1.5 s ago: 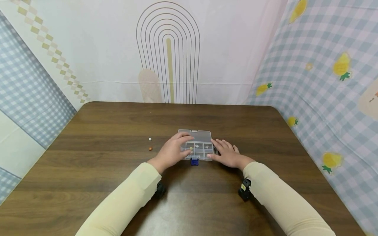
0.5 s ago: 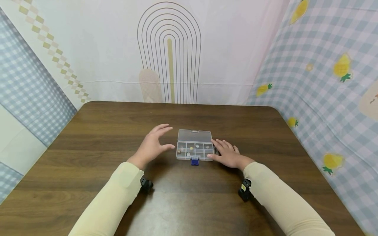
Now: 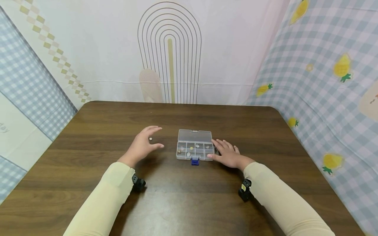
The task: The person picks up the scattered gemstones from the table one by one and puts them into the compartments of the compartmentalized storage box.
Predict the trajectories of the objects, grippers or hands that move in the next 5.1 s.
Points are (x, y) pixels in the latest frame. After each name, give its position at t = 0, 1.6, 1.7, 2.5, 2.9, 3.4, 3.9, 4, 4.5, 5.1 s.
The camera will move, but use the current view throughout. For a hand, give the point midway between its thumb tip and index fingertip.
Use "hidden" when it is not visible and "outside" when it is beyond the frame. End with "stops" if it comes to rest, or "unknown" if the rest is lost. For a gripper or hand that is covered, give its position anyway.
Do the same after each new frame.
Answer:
left hand: (164, 137) (155, 145) (155, 146) (155, 149) (155, 149) (156, 145) (159, 139) (160, 139) (166, 137) (175, 138)

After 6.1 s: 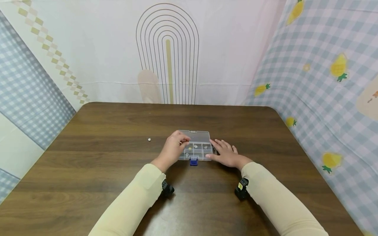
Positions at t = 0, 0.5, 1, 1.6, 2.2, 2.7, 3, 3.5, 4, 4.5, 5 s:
left hand: (191, 142) (197, 148) (200, 149) (203, 151) (204, 146) (194, 139) (188, 136) (178, 133) (168, 132) (160, 130) (156, 132)

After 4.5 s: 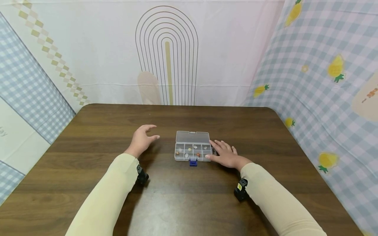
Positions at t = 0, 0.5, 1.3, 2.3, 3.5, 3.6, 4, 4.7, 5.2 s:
left hand: (159, 131) (156, 133) (153, 138) (153, 140) (151, 138) (151, 137) (152, 134) (161, 131) (171, 130)

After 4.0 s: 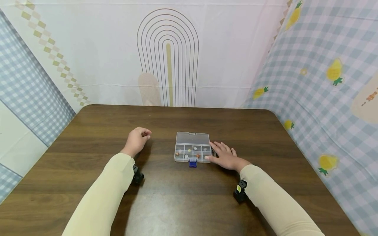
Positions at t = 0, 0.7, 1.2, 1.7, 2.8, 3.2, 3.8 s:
left hand: (152, 135) (161, 132) (171, 131) (182, 133) (205, 146) (208, 149) unknown

